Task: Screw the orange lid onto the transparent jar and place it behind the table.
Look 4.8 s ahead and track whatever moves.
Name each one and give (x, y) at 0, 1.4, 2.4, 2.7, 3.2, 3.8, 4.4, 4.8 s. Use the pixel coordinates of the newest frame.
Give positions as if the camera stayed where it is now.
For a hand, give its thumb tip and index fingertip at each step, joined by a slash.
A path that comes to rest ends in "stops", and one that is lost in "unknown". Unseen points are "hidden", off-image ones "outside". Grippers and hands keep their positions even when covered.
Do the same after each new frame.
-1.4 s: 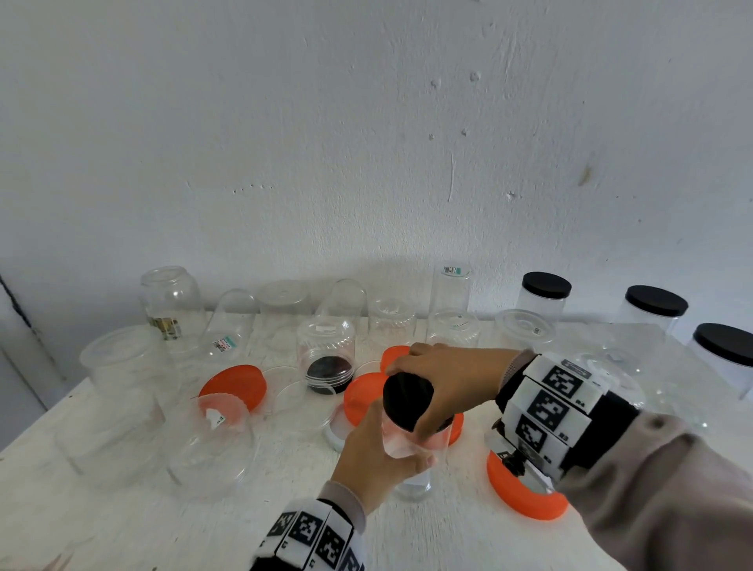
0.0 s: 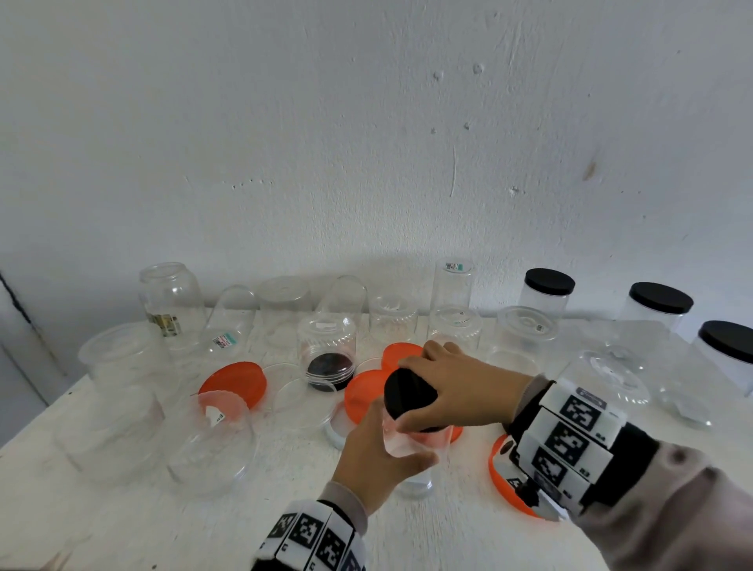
black lid: (413, 398) (563, 359) (606, 302) (611, 299) stops
tall clear jar: (416, 459) (496, 385) (597, 340) stops
orange lid: (509, 483) (509, 483) (509, 483) (509, 483) (533, 484) (481, 475) (402, 383) (371, 388)
short clear jar: (602, 386) (602, 386) (602, 386) (602, 386) (602, 386) (600, 386) (508, 415) (429, 444)
left hand: (436, 455)/(409, 400) (399, 429)/(385, 372) (398, 409)/(379, 367) (474, 420)/(461, 372) (560, 514)/(514, 401) (515, 509)/(468, 410) (437, 407)/(383, 353) (396, 407)/(364, 354)
right hand: (389, 424)/(392, 369) (528, 389)/(553, 310) (590, 318)/(613, 297) (595, 325)/(614, 298) (568, 380)/(599, 351) (575, 407)/(584, 338) (507, 448)/(507, 383) (435, 483)/(432, 407)

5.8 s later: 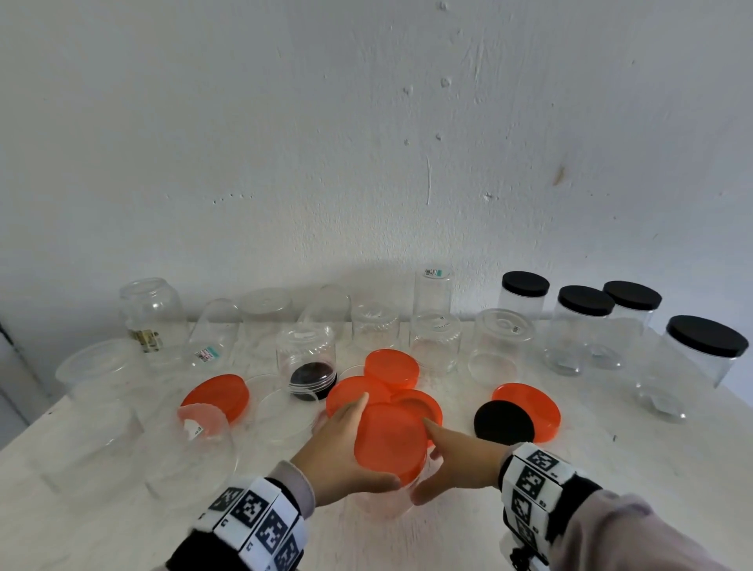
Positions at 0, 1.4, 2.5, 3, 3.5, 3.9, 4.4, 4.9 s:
left hand: (406, 482)/(367, 385) (389, 502)/(366, 417) (392, 500)/(363, 419) (392, 501)/(363, 417) (390, 501)/(366, 417) (389, 500)/(367, 416) (389, 503)/(365, 417) (390, 505)/(361, 406)
right hand: (406, 500)/(409, 418) (384, 501)/(350, 410) (345, 477)/(374, 410) (348, 476)/(368, 409) (355, 479)/(376, 412) (377, 487)/(361, 405) (348, 468)/(389, 406) (360, 424)/(385, 399)

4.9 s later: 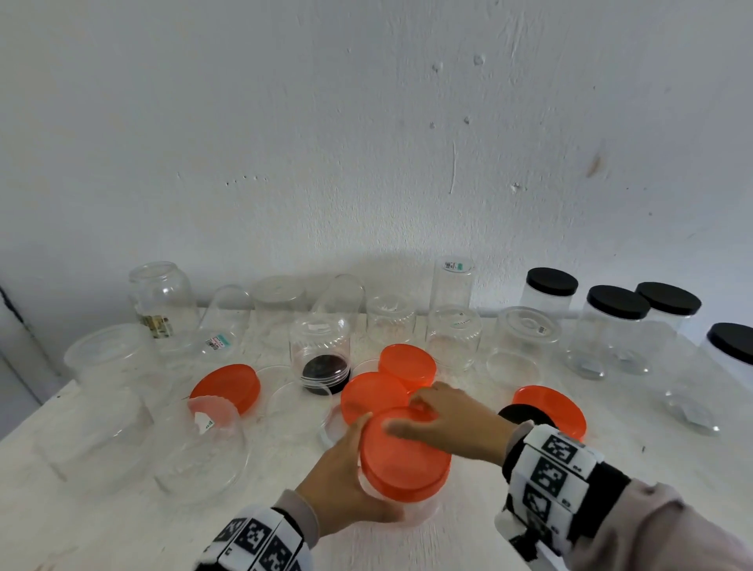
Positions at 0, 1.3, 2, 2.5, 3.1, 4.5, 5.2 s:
orange lid: (404, 453) (423, 321) (466, 316) (459, 323) stops
short clear jar: (404, 497) (422, 358) (463, 347) (454, 354) stops
short clear jar: (453, 338) (485, 291) (559, 313) (547, 346) (543, 404) (441, 457) (433, 477)
orange lid: (407, 365) hidden hidden hidden (399, 360) (422, 413) (436, 433)
left hand: (409, 513)/(378, 406) (436, 361)/(402, 309) (470, 349)/(434, 305) (456, 363)/(424, 308) (416, 381)/(400, 356) (441, 446)/(401, 376) (454, 479)/(413, 381)
right hand: (380, 427)/(404, 399) (465, 297)/(505, 257) (562, 328)/(588, 275) (555, 372)/(568, 322) (561, 438)/(556, 377) (444, 503)/(437, 406) (444, 501)/(449, 408)

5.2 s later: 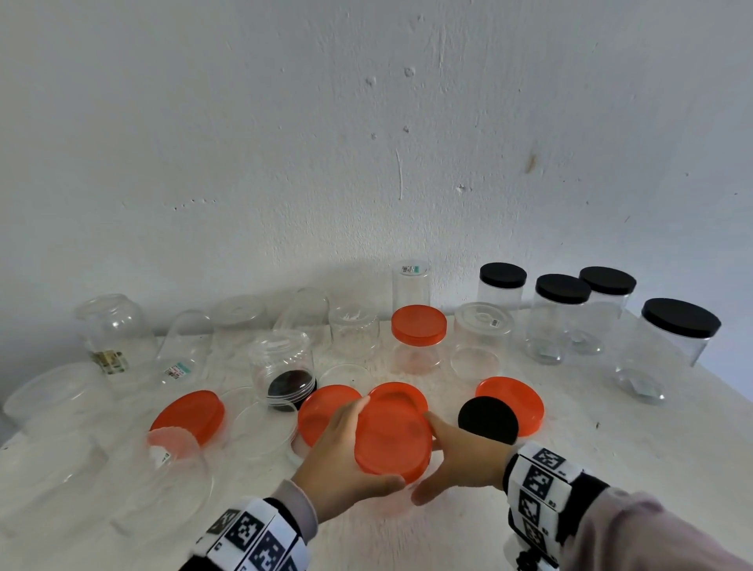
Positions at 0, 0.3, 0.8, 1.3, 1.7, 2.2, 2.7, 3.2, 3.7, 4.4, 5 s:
short clear jar: (397, 480) (384, 488) stops
orange lid: (393, 437) (384, 441) (382, 447) stops
left hand: (411, 479)/(370, 388) (397, 505)/(348, 400) (389, 501)/(363, 414) (389, 498)/(362, 412) (388, 499)/(363, 417) stops
right hand: (407, 503)/(412, 409) (390, 489)/(379, 392) (373, 490)/(353, 404) (381, 496)/(349, 411) (366, 493)/(359, 407) (380, 504)/(349, 410) (374, 502)/(358, 405) (360, 492)/(365, 400) (361, 493)/(364, 402) (377, 497)/(364, 403) (355, 482)/(376, 405)

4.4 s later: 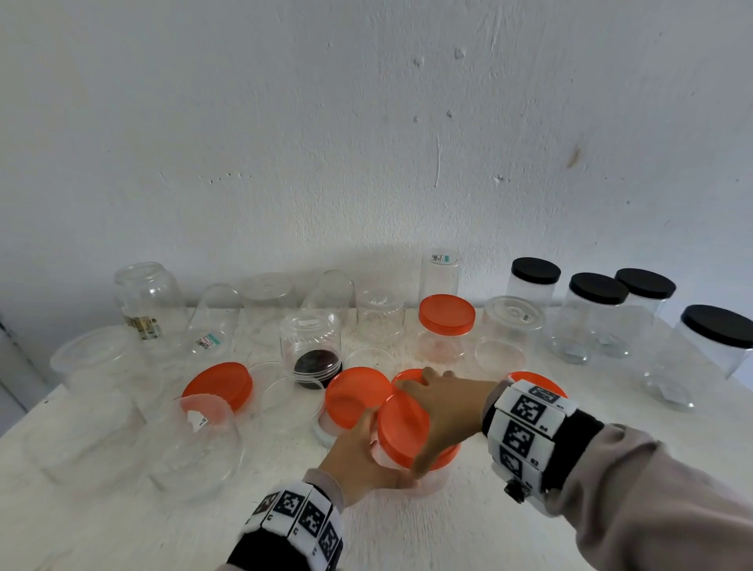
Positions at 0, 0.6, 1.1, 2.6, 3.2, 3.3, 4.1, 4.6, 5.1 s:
short clear jar: (415, 474) (415, 474) (416, 474) (416, 477) (416, 476) (415, 475) (349, 361) (378, 355) (394, 327)
orange lid: (414, 431) (413, 431) (414, 431) (418, 430) (418, 430) (418, 431) (326, 326) (373, 318) (391, 296)
short clear jar: (380, 316) (380, 316) (380, 316) (380, 316) (380, 316) (380, 316) (376, 308) (388, 278) (476, 258)
left hand: (420, 482)/(394, 402) (422, 482)/(392, 402) (425, 481)/(393, 402) (429, 484)/(394, 404) (430, 484)/(399, 403) (428, 488)/(401, 409) (346, 401)/(317, 333) (396, 376)/(351, 307) (398, 332)/(358, 286)
right hand: (408, 477)/(394, 385) (387, 461)/(406, 388) (395, 468)/(401, 384) (405, 475)/(404, 381) (398, 473)/(410, 381) (402, 454)/(405, 383) (368, 319)/(391, 292) (379, 290)/(407, 246) (479, 284)/(513, 229)

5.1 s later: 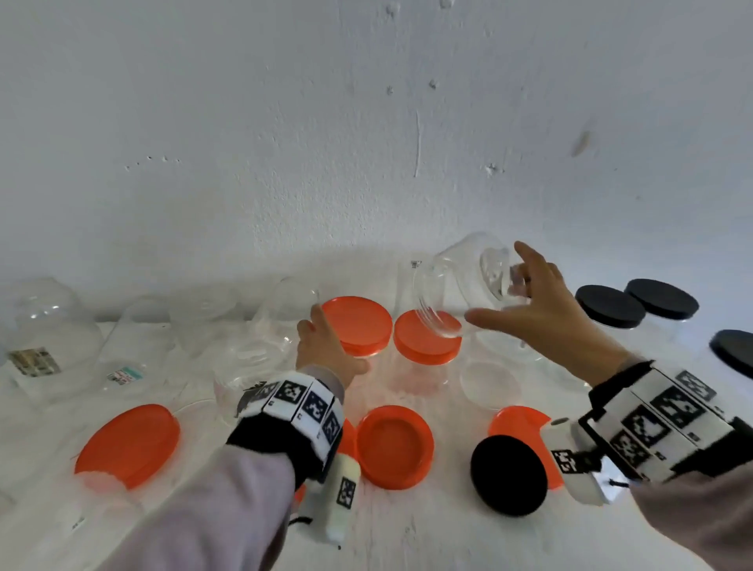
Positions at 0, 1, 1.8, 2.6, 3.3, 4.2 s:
short clear jar: (466, 283) (512, 468) (530, 530) (385, 540) outside outside
orange lid: (394, 446) (394, 446) (414, 422) (358, 518) (403, 542) (368, 569)
left hand: (366, 364)/(316, 304) (395, 381)/(364, 314) (438, 441)/(388, 372) (402, 530)/(357, 421) outside/(377, 428) outside/(353, 460)
right hand: (471, 319)/(513, 238) (522, 546)/(524, 407) outside/(527, 462) outside/(409, 458) outside/(393, 464) outside/(328, 463)

